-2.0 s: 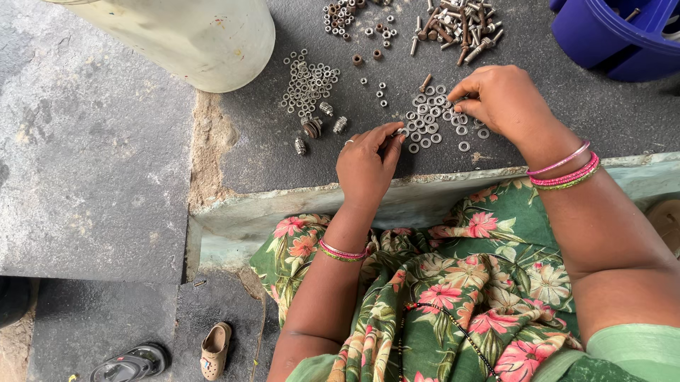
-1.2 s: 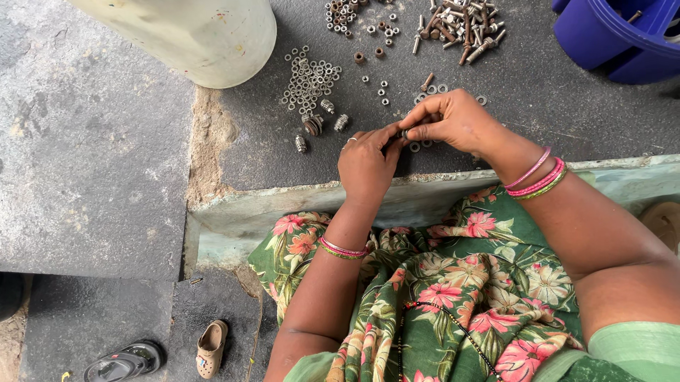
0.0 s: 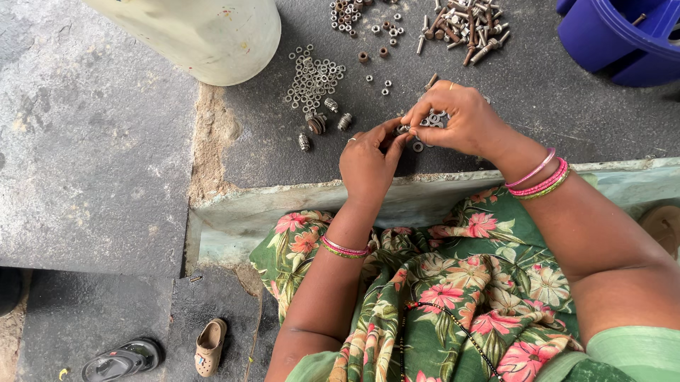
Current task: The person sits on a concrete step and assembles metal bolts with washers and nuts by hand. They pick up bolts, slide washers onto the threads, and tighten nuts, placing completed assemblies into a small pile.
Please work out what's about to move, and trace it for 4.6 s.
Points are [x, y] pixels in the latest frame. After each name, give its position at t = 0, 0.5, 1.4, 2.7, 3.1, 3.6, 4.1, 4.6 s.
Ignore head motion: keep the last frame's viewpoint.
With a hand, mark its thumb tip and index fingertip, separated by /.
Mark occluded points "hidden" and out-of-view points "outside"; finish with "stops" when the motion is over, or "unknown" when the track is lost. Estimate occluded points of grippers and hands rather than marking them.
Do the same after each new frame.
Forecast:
bolt stacked with washers: [403, 129] [402, 136] [399, 135] [386, 123] [384, 124] [403, 136] [401, 132] [371, 124]
left hand: [409, 137]/[400, 121] [405, 140]/[398, 123] [409, 139]/[397, 125] [392, 129]/[383, 117] [391, 129]/[380, 116] [402, 143]/[391, 129] [399, 139]/[389, 126] [376, 131]/[359, 109]
right hand: [417, 131]/[418, 126] [409, 141]/[407, 128] [409, 133]/[406, 125] [425, 117]/[410, 100] [424, 111]/[411, 105] [410, 138]/[400, 129] [399, 132]/[401, 122] [506, 62]/[508, 53]

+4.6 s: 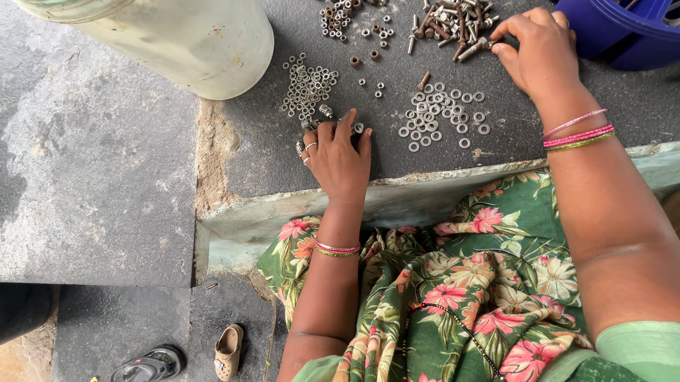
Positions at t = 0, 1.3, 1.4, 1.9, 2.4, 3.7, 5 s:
steel bolt for washer stack: [492, 44] [400, 134] [395, 130] [407, 134] [406, 135] [406, 136] [400, 132]
flat steel washer: hidden hidden hidden hidden hidden [436, 102] [401, 124]
left hand: [369, 132]/[351, 112] [398, 140]/[393, 131] [394, 135]/[388, 129] [408, 142]/[401, 134] [408, 141]/[401, 134] [408, 141]/[400, 136] [401, 137]/[394, 131]
right hand: [499, 53]/[501, 44] [427, 138]/[426, 112] [436, 143]/[423, 100] [432, 123]/[426, 108] [433, 121]/[422, 108] [443, 104]/[438, 92] [412, 128]/[407, 120]

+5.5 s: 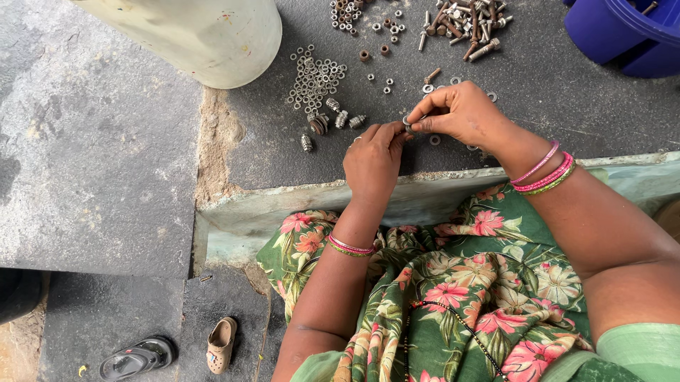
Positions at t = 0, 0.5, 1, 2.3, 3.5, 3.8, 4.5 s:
left hand: [409, 132]/[400, 128] [402, 130]/[400, 123] [403, 130]/[397, 119] [412, 137]/[398, 110] [414, 134]/[406, 120] stops
right hand: [419, 128]/[414, 120] [421, 134]/[416, 126] [416, 125]/[417, 115] [412, 131]/[416, 119] [455, 121]/[453, 100] [456, 117]/[455, 100] [458, 104]/[454, 91]

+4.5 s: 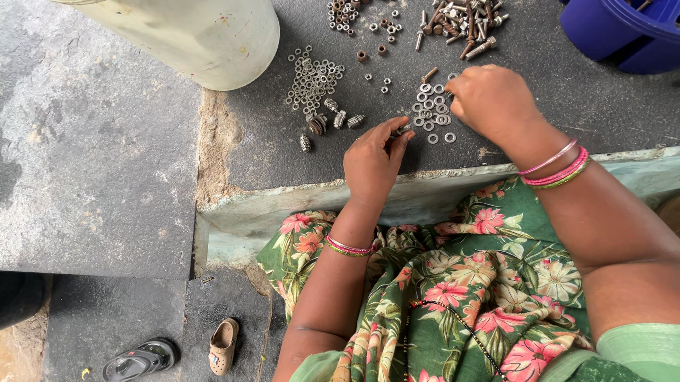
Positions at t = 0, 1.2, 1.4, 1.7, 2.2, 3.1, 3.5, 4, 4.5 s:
right hand: [457, 102]/[452, 89] [415, 129]/[407, 120] [415, 127]/[409, 109] [467, 113]/[473, 76] [457, 118]/[453, 93] [465, 96]/[458, 84] [475, 102]/[459, 89] [468, 103]/[455, 91] [456, 124]/[449, 100]

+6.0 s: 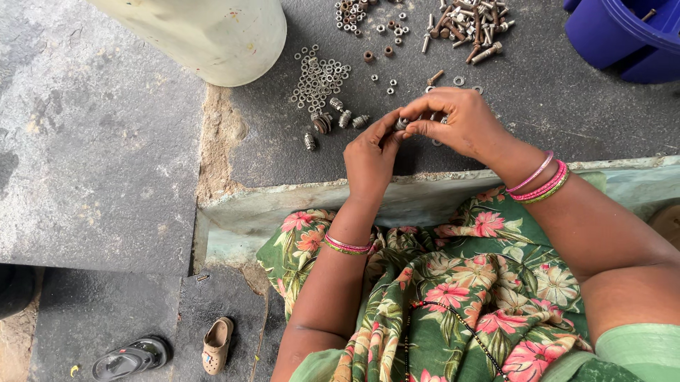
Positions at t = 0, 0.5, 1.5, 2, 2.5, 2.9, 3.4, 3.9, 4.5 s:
small steel hex nut: [393, 83] [397, 96] [407, 125] hidden hidden hidden hidden hidden hidden
right hand: [411, 130]/[407, 112] [410, 100]/[412, 93] [419, 131]/[409, 127] [409, 134]/[416, 118] [409, 134]/[423, 116] [416, 131]/[421, 114] [422, 127]/[426, 117] [419, 133]/[419, 119] [418, 132]/[421, 116]

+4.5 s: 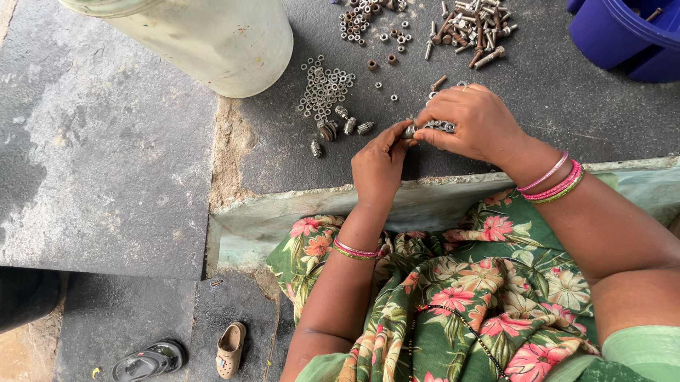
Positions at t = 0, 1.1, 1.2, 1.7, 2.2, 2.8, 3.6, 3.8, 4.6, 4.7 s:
steel bolt for washer stack: [410, 132] [394, 132] [389, 131] stops
slim silver bolt: [428, 50] [428, 50] [423, 53] [414, 131] [418, 128] [416, 128] [422, 129] stops
left hand: [408, 138]/[407, 120] [398, 138]/[387, 124] [395, 138]/[381, 121] [408, 140]/[412, 120] [415, 136]/[411, 131] [414, 137]/[411, 130] [418, 134]/[419, 125] stops
right hand: [420, 138]/[423, 122] [430, 80]/[420, 56] [431, 79]/[426, 63] [424, 134]/[428, 122] [438, 107]/[431, 81] [479, 145]/[473, 100] [447, 148]/[441, 125] [462, 156]/[446, 104] [452, 131]/[446, 109] [454, 132]/[452, 101]

